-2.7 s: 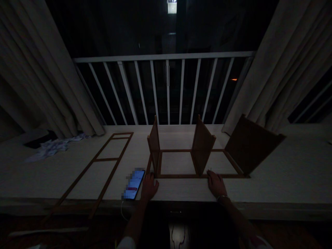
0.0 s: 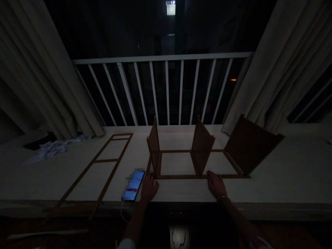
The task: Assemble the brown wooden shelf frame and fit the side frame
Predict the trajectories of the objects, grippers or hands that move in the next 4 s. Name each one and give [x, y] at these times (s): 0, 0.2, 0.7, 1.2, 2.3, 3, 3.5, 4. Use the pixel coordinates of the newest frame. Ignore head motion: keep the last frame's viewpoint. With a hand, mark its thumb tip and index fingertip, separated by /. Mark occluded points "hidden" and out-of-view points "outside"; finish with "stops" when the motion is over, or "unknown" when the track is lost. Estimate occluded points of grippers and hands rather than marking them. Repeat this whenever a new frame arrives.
brown wooden ladder-like side frame: [105, 161] [105, 161] [105, 161] [105, 161] [103, 162] hidden hidden [65, 147]
small metal screw: [211, 170] [210, 170] [211, 170] [213, 171] [212, 172] [212, 171] [214, 172] [216, 174]
left hand: [156, 182]/[155, 175] [156, 181]/[155, 176] [156, 183]/[156, 176] [154, 186]/[154, 176] [111, 185]/[109, 186] unknown

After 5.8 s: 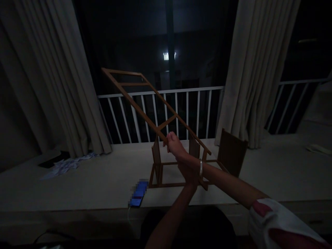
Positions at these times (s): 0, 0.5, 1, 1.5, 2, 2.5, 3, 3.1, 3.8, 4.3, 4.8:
brown wooden ladder-like side frame: [167, 122] [171, 122] [187, 118] [194, 134] [193, 131] [194, 135] stops
right hand: [169, 133]/[166, 139] [182, 130]/[179, 132] [200, 125]/[201, 125] [206, 133]/[207, 133] [206, 136]/[207, 134] [208, 141]/[207, 140] [208, 140]/[209, 140] [208, 140]/[208, 140] stops

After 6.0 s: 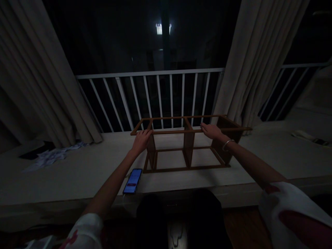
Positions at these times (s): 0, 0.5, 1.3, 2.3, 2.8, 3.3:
brown wooden ladder-like side frame: [188, 124] [188, 124] [189, 122] [96, 124] [102, 148] [112, 153]
left hand: [149, 138]/[154, 130] [157, 135]/[154, 131] [175, 133]/[167, 132] [89, 153]/[81, 157] [94, 172]/[85, 177] [104, 172]/[98, 176]
right hand: [201, 128]/[203, 127] [201, 128]/[203, 128] [202, 125]/[204, 124] [204, 134]/[199, 138] [201, 158]/[199, 161] [197, 165]/[196, 168]

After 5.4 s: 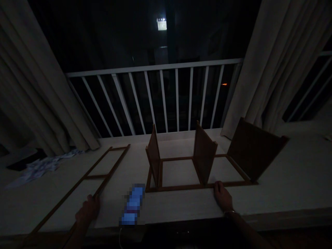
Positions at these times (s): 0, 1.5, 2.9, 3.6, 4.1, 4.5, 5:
brown wooden frame with three shelves: [202, 160] [202, 160] [208, 169] [218, 182] [217, 169] [212, 161] [208, 160]
small metal screw: hidden hidden [232, 192] [237, 206] [242, 192] [233, 170] [228, 159]
right hand: [217, 185]/[216, 186] [218, 185]/[217, 185] [226, 208]/[225, 201] [242, 233]/[240, 224] [245, 210]/[247, 204] [235, 186]/[240, 182] [226, 171]/[231, 166]

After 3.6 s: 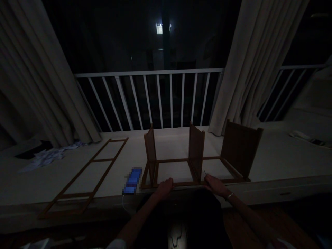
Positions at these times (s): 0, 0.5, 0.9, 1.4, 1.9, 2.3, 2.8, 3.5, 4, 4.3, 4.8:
brown wooden frame with three shelves: [196, 160] [195, 150] [192, 144] [189, 144] [188, 142] stops
small metal screw: [205, 172] [209, 162] [203, 149] [201, 142] [200, 138] [199, 137] [198, 135] [198, 133] [200, 129] [191, 148] [174, 176]
left hand: [173, 188]/[173, 185] [180, 178]/[176, 174] [178, 161]/[175, 160] [176, 150]/[174, 151] [176, 145]/[173, 147] [175, 143]/[174, 145] [175, 147]/[172, 145] [174, 147]/[171, 145] [173, 140]/[172, 135] [178, 153]/[179, 147] [173, 178]/[175, 178]
right hand: [205, 186]/[206, 183] [208, 173]/[211, 170] [203, 158]/[208, 157] [199, 149]/[204, 148] [197, 145]/[202, 143] [196, 143]/[201, 142] [195, 143]/[201, 141] [196, 144]/[198, 139] [201, 140]/[200, 135] [195, 155]/[192, 154] [180, 182]/[177, 180]

